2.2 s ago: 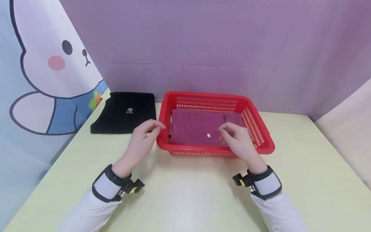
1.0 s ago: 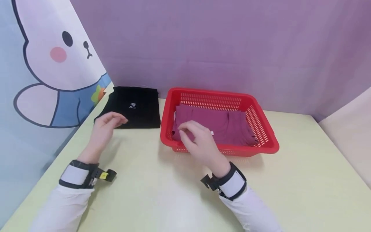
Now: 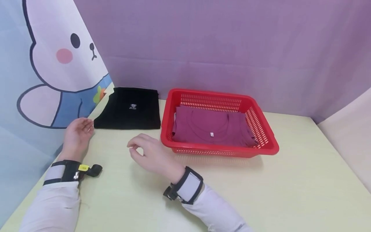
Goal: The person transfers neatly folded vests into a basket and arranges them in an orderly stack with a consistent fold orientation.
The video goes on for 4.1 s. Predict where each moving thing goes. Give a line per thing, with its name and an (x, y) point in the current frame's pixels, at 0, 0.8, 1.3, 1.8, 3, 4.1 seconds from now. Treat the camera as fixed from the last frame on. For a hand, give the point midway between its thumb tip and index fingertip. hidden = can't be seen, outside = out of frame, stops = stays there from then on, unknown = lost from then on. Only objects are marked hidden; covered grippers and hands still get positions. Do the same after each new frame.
folded black vest: (130, 109) (130, 109) (130, 108) (129, 109) (125, 118) (120, 126)
right hand: (127, 150) (134, 132) (139, 126) (140, 125) (142, 123) (134, 130)

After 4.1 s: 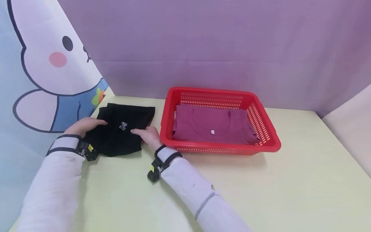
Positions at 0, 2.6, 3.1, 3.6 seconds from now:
folded black vest: (121, 129) (107, 123) (129, 118) hidden
right hand: (135, 132) (129, 118) (156, 114) unknown

